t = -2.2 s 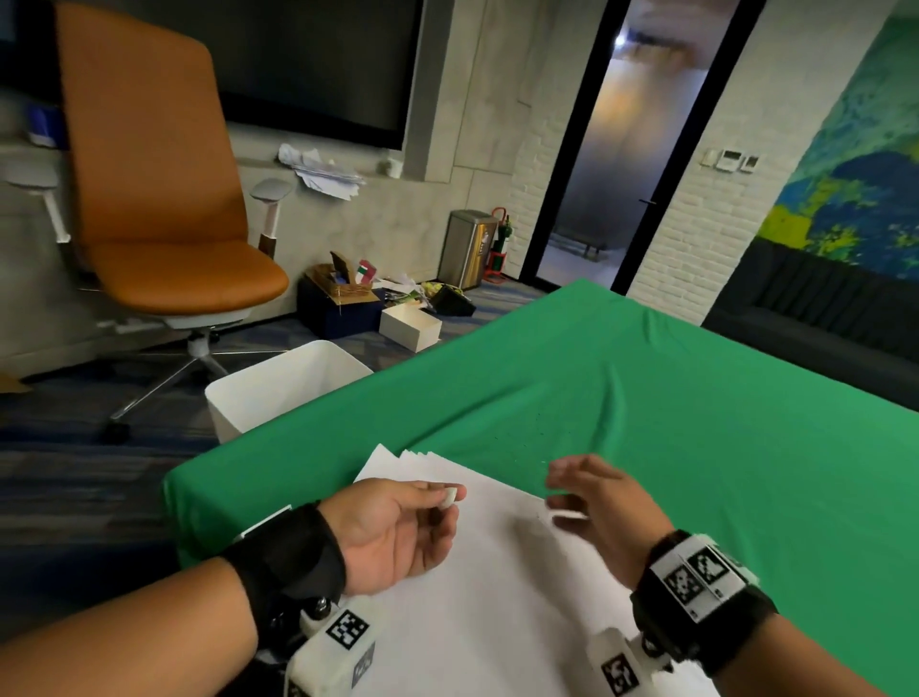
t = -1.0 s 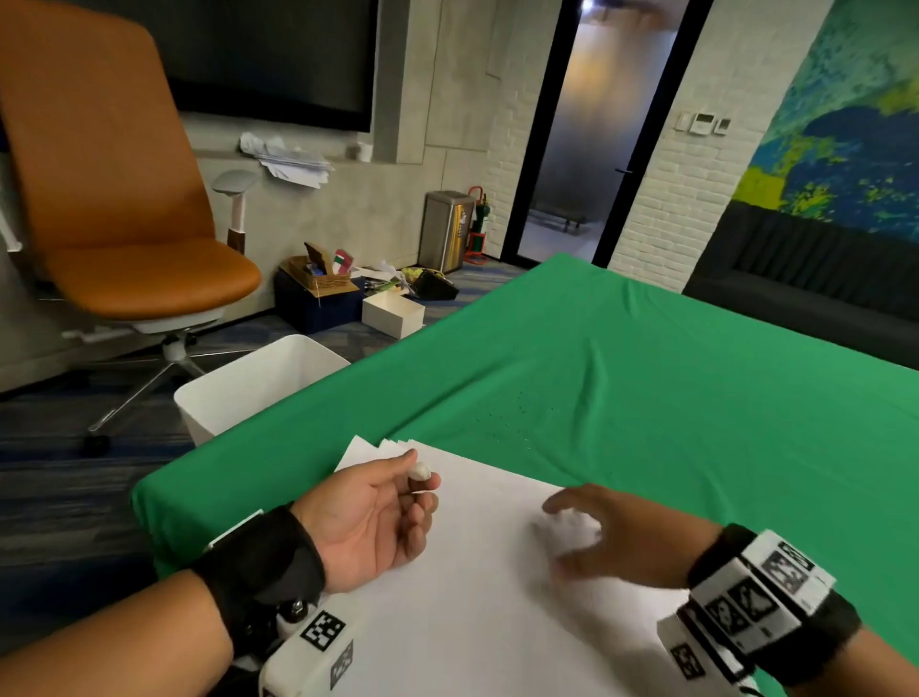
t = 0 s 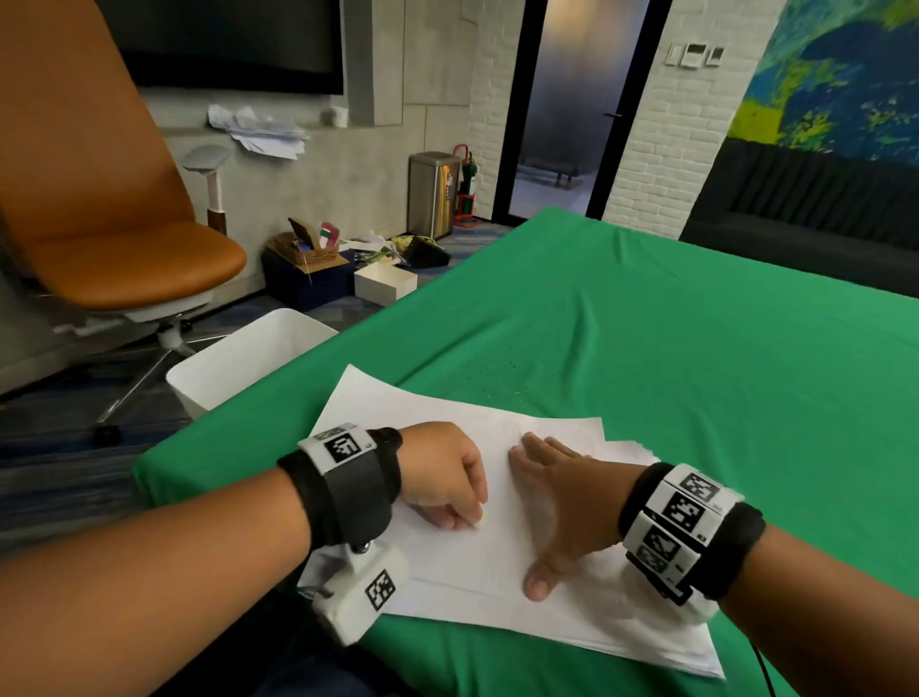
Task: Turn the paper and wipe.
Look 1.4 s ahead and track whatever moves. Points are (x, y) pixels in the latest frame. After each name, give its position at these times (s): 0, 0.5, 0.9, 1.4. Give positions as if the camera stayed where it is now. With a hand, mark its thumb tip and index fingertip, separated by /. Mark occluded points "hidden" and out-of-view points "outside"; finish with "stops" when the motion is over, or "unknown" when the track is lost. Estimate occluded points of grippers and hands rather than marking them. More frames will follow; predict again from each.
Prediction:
small white eraser: (478, 514) (491, 537) (489, 535) (485, 586)
left hand: (480, 516)/(483, 502) (490, 538)/(494, 533) (487, 533)/(492, 527) (487, 577)/(492, 574)

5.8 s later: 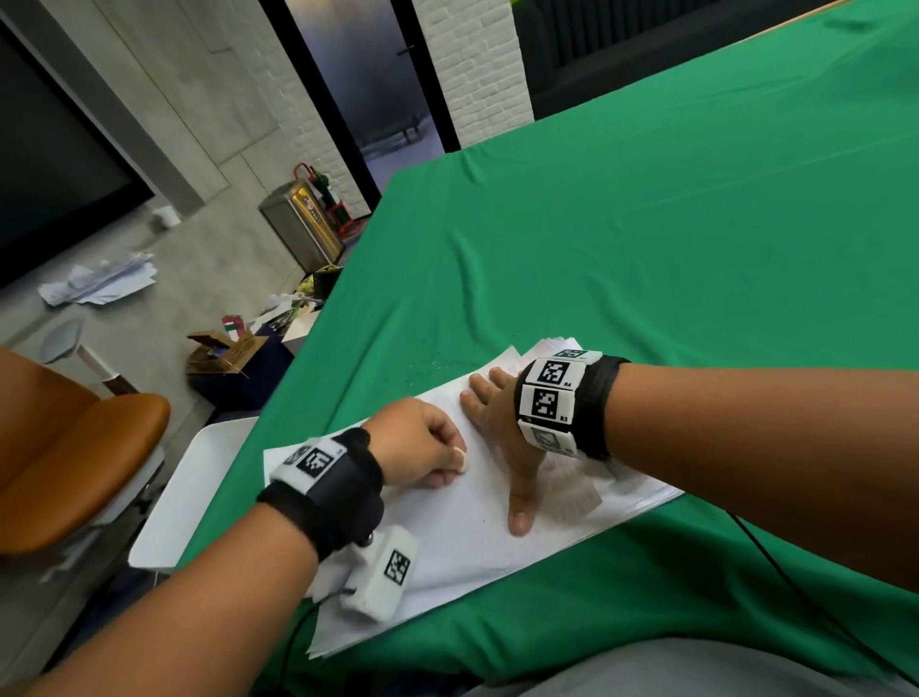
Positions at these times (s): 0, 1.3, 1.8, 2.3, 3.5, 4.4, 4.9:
stack of white paper: (467, 500) (451, 489) (452, 492) (453, 492) (451, 494) (464, 494) (455, 494)
small white eraser: (462, 463) (396, 359) (390, 360) (433, 391) (437, 435) (456, 487) (450, 453)
left hand: (459, 465)/(456, 463) (404, 362)/(403, 369) (395, 367)/(399, 365) (433, 395)/(431, 391) (436, 436)/(434, 436) (450, 489)/(451, 485) (445, 448)/(444, 449)
right hand: (477, 424)/(472, 382) (488, 431)/(475, 396) (500, 469)/(483, 395) (490, 438)/(474, 394) (502, 502)/(468, 384) (498, 475)/(468, 388) (486, 425)/(471, 388)

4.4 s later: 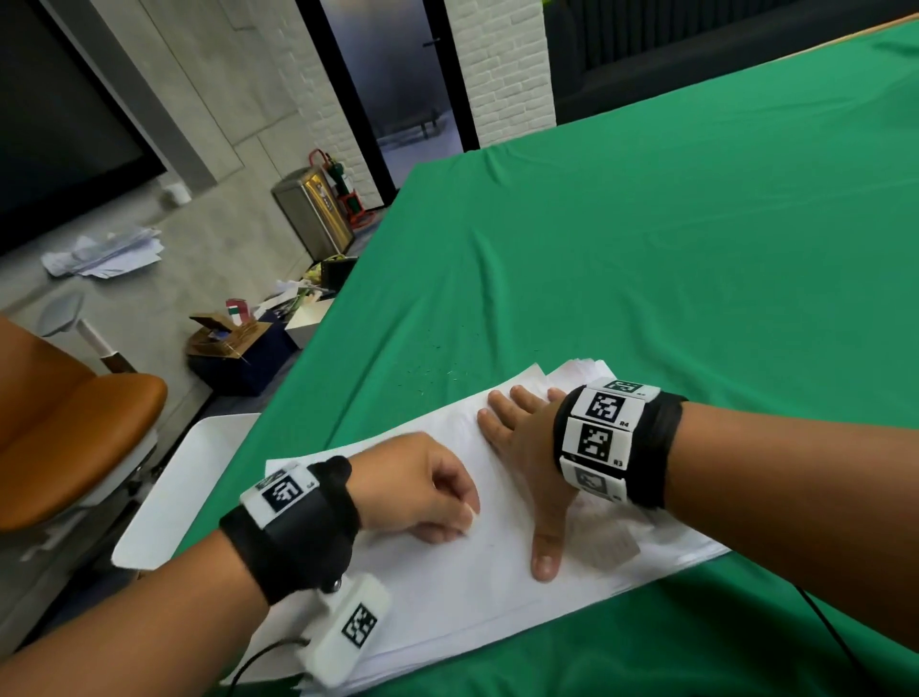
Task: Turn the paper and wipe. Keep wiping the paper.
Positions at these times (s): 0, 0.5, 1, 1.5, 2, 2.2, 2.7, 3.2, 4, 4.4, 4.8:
stack of white paper: (481, 525) (470, 523) (468, 524) (475, 527) (472, 518) (471, 523) (407, 561) stops
small white eraser: (471, 514) (466, 475) (455, 441) (478, 480) (383, 442) (369, 486) (363, 487) (357, 482) (363, 481) (327, 487) (325, 486)
left hand: (464, 517)/(465, 512) (461, 470)/(460, 471) (452, 441)/(451, 443) (472, 478)/(476, 479) (385, 448)/(395, 433) (366, 491)/(385, 474) (357, 488)/(375, 474) (357, 480)/(374, 474) (359, 483)/(377, 480) (319, 459)/(333, 504) (318, 457)/(331, 504)
right hand: (515, 502)/(487, 404) (505, 446)/(489, 404) (495, 485)/(485, 409) (498, 463)/(488, 402) (538, 566)/(482, 400) (509, 539)/(475, 411) (486, 600)/(481, 624) (425, 525)/(420, 538) (466, 452)/(462, 426) (432, 437)/(423, 439) (420, 440)/(405, 443)

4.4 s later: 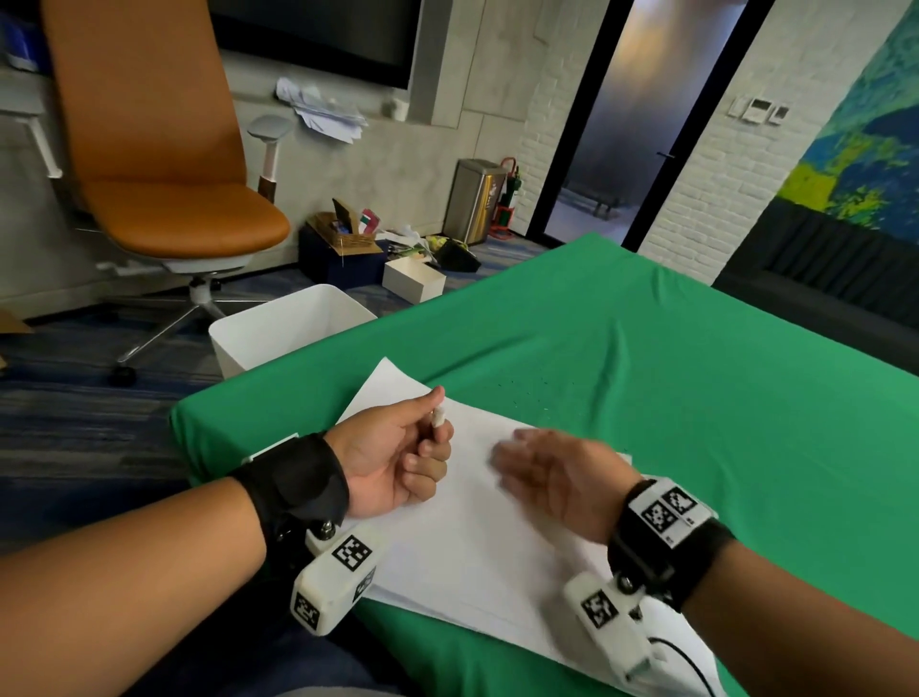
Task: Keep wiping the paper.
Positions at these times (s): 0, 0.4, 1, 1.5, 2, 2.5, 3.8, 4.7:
stack of white paper: (503, 525) (503, 525) (503, 525) (503, 525) (533, 519) (532, 536) (540, 541) (540, 546)
small white eraser: (438, 417) (437, 415) (439, 418) (440, 416) (475, 437) (485, 464) (516, 474) hidden
left hand: (447, 393)/(433, 432) (447, 391)/(432, 431) (447, 394)/(436, 433) (447, 394)/(437, 431) (475, 424)/(475, 441) (476, 470)/(480, 472) (513, 468)/(512, 474) (512, 474)/(515, 472)
right hand: (520, 447)/(512, 442) (509, 441)/(493, 433) (535, 388)/(515, 411) (538, 434)/(530, 438) (545, 565)/(552, 457) (538, 593)/(538, 478) stops

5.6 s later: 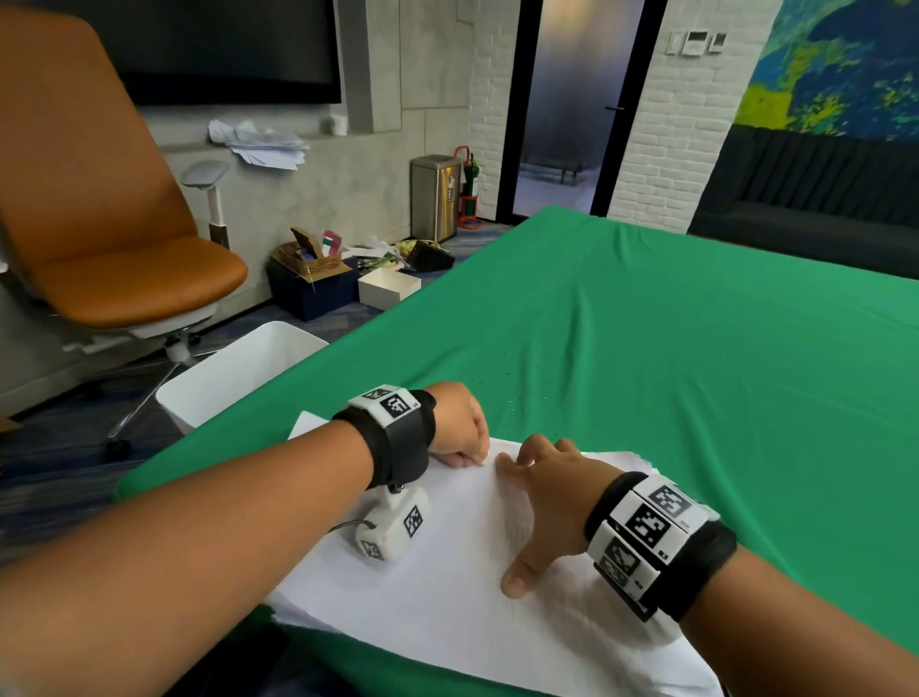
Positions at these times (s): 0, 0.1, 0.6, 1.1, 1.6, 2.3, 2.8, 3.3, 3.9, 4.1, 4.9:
stack of white paper: (477, 553) (473, 555) (463, 552) (459, 544) (465, 539) (473, 541) (474, 548) (478, 549) (476, 550) (468, 543) (469, 541)
small white eraser: hidden hidden (456, 396) (485, 400) (471, 439) (490, 453) hidden hidden (469, 438) (470, 459) (489, 449)
left hand: (481, 453)/(483, 455) (478, 475)/(483, 475) (457, 393)/(453, 399) (483, 402)/(483, 406) (469, 442)/(466, 440) (490, 447)/(489, 451) (489, 493)/(487, 493) (495, 491)/(495, 494) (468, 435)/(467, 437) (470, 459)/(473, 454) (487, 451)/(486, 450)
right hand: (505, 595)/(505, 461) (504, 593)/(504, 461) (503, 597)/(510, 471) (506, 595)/(521, 483) (503, 588)/(524, 478) (510, 587)/(520, 471) (512, 592)/(526, 478) (512, 592)/(528, 480) (518, 574)/(533, 485) (515, 579)/(527, 489) (510, 572)/(521, 474)

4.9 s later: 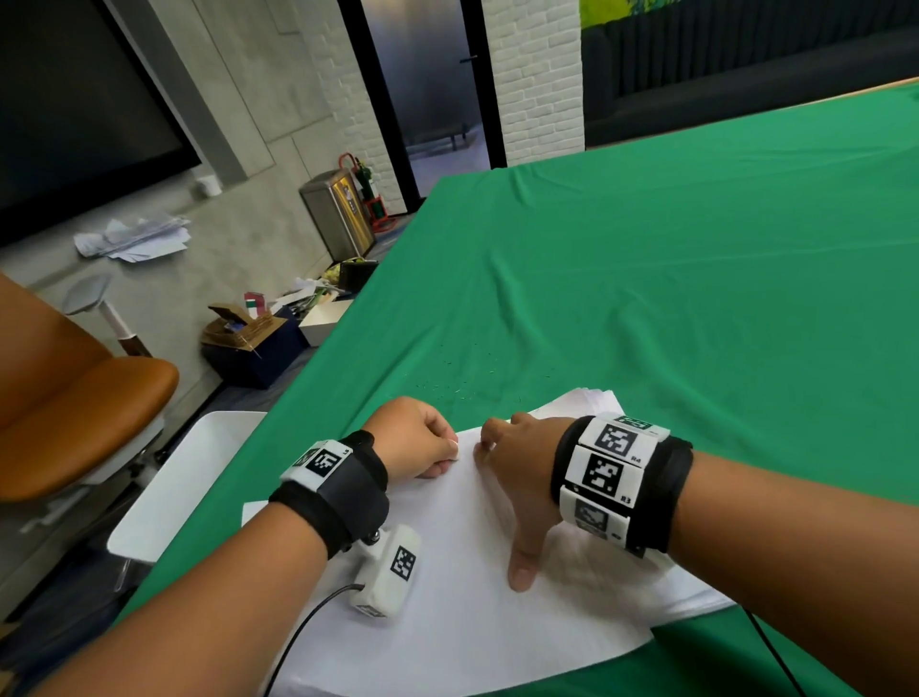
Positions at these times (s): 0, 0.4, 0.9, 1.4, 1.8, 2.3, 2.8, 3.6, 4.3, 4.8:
small white eraser: (454, 450) (457, 460) (465, 480) (452, 464) (435, 444) (439, 457) (454, 451) (411, 411) (461, 476) (472, 501)
left hand: (452, 452)/(451, 452) (454, 457)/(450, 461) (461, 486)/(460, 485) (451, 472)/(451, 473) (434, 451)/(430, 445) (440, 464)/(437, 457) (448, 458)/(445, 454) (416, 411)/(408, 427) (455, 478)/(459, 476) (464, 509)/(467, 506)
right hand: (515, 562)/(494, 458) (516, 560)/(499, 458) (521, 572)/(493, 452) (510, 540)/(497, 450) (520, 574)/(498, 453) (520, 543)/(501, 447) (519, 494)/(501, 463) (529, 572)/(499, 448) (529, 592)/(498, 453) (529, 588)/(488, 439)

